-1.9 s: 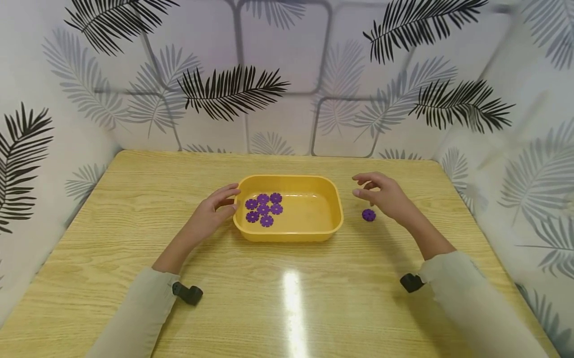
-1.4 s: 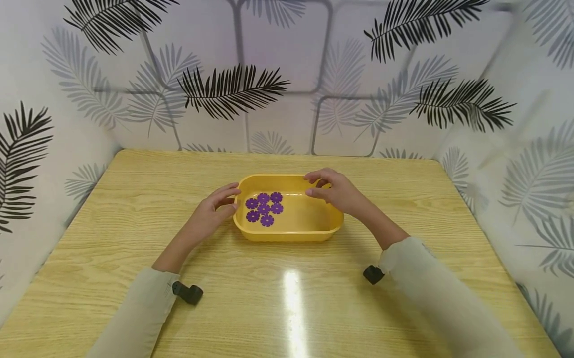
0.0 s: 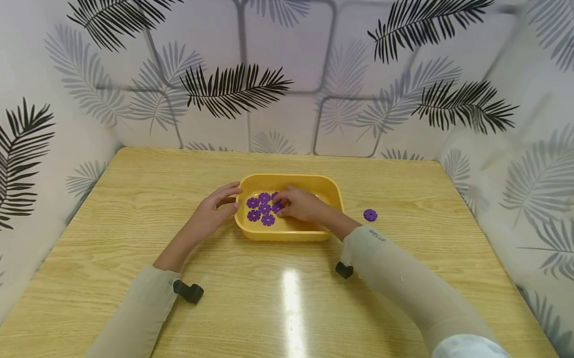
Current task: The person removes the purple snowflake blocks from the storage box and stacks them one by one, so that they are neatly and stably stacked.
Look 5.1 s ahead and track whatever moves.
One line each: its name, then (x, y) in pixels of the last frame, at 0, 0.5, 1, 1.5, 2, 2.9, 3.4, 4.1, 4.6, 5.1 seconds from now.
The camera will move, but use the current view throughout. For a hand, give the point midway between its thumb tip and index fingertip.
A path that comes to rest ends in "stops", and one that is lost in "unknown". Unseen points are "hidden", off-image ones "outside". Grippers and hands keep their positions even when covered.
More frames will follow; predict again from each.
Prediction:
purple snowflake block: (277, 208) (278, 208) (279, 208) (281, 210) (281, 210) (308, 192) (338, 188) (370, 199) (373, 211) (372, 212)
right hand: (277, 207) (278, 207) (278, 207) (280, 210) (281, 210) (306, 194) (333, 189) (362, 199) (365, 208) (364, 211)

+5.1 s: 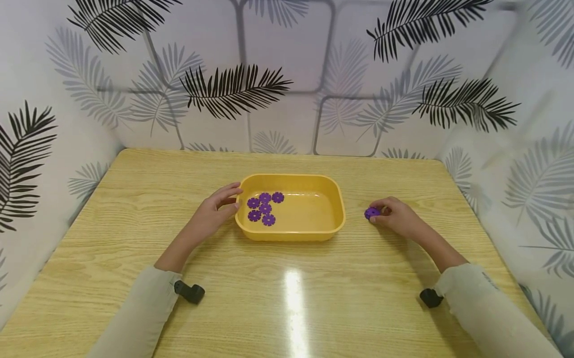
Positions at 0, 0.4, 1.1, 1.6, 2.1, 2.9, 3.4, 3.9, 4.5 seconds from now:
right hand: (364, 211) (365, 211) (365, 211) (366, 203) (353, 189) (304, 186) (283, 194) (278, 199) (278, 202)

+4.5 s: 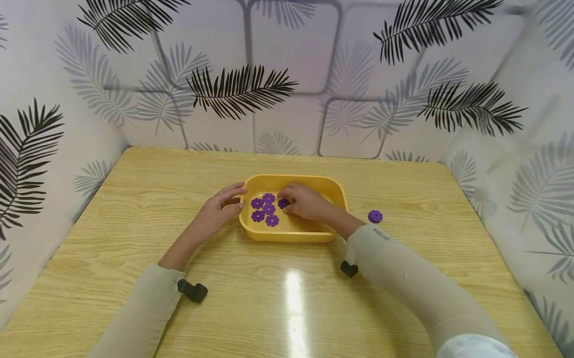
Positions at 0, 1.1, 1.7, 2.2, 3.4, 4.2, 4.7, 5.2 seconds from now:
purple snowflake block: (283, 203) (287, 205) (288, 206) (287, 204) (340, 196) (375, 205) (378, 213) (376, 215)
right hand: (282, 202) (285, 205) (285, 207) (286, 205) (334, 197) (367, 204) (371, 210) (369, 213)

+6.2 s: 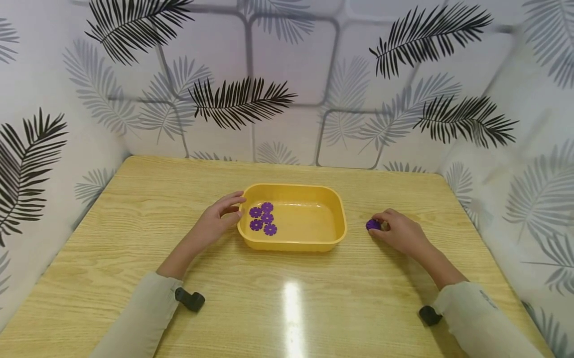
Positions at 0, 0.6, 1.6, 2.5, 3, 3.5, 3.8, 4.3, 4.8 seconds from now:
purple snowflake block: (270, 230) (270, 230) (270, 230) (270, 230) (270, 229) (272, 229) (275, 226) (278, 224) (283, 218)
right hand: (365, 222) (366, 215) (301, 204) (274, 223) (271, 227) (274, 227) (277, 223) (279, 223) (283, 218)

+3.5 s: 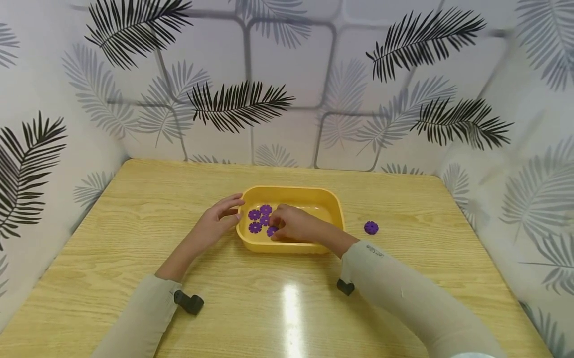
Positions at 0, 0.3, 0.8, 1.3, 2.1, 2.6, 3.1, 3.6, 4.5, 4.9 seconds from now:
purple snowflake block: (271, 231) (274, 228) (277, 226) (281, 220) (311, 205) (341, 201) (370, 213) (374, 222) stops
right hand: (273, 229) (275, 225) (278, 225) (281, 220) (309, 206) (336, 201) (364, 211) (367, 219) stops

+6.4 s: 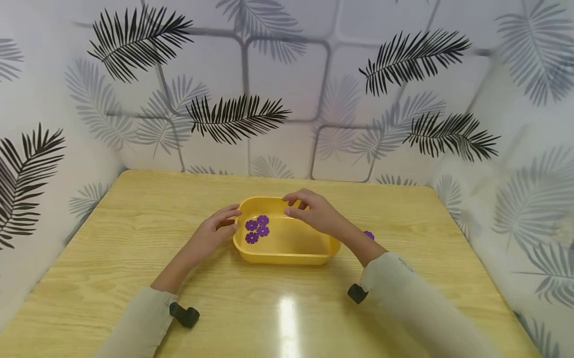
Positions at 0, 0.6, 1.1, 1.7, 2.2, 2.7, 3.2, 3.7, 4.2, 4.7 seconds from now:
right hand: (286, 204) (266, 217) (263, 222) (264, 228) (263, 228) (263, 229) stops

